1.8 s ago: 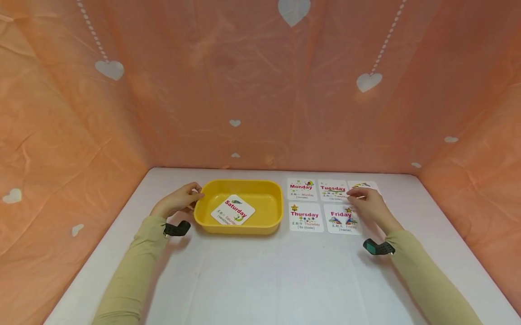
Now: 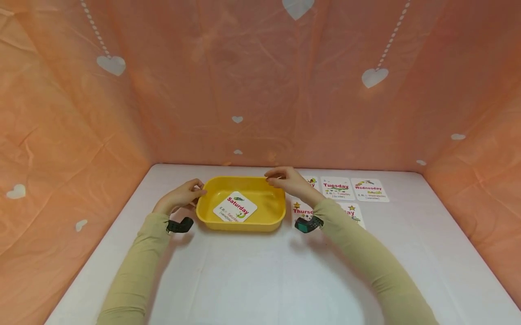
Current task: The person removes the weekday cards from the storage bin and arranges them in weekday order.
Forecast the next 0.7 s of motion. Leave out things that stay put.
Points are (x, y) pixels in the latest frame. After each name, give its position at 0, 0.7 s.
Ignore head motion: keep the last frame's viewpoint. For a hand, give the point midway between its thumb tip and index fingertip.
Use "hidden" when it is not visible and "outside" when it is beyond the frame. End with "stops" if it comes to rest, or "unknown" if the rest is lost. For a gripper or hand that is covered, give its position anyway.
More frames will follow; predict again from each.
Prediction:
right hand: (263, 179) (249, 183)

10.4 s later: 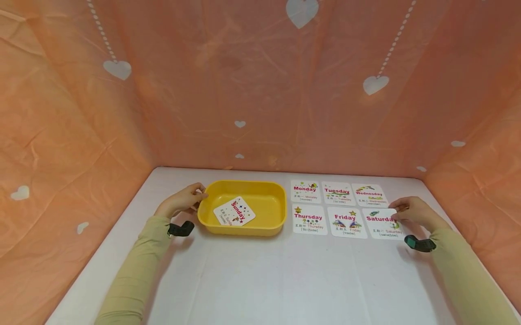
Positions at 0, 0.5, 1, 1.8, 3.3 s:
right hand: (386, 214) (388, 214) (387, 214) (360, 193) (263, 189)

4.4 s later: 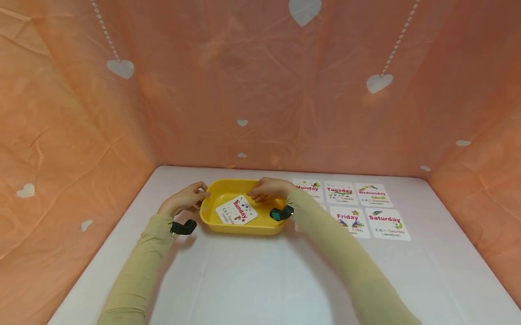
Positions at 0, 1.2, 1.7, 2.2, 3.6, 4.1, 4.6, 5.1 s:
Sunday card: (237, 211) (233, 211) (232, 211) (232, 210) (234, 208) (236, 202) (249, 190) (267, 184)
right hand: (248, 194) (239, 201) (239, 200) (238, 197) (244, 203) (248, 197) (262, 185) (280, 178)

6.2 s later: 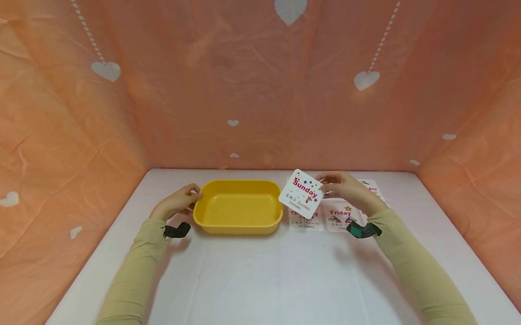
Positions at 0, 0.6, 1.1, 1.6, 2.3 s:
Sunday card: (303, 193) (312, 222) (314, 234) (311, 244) (311, 249)
right hand: (315, 186) (321, 208) (319, 220) (316, 230) (316, 235)

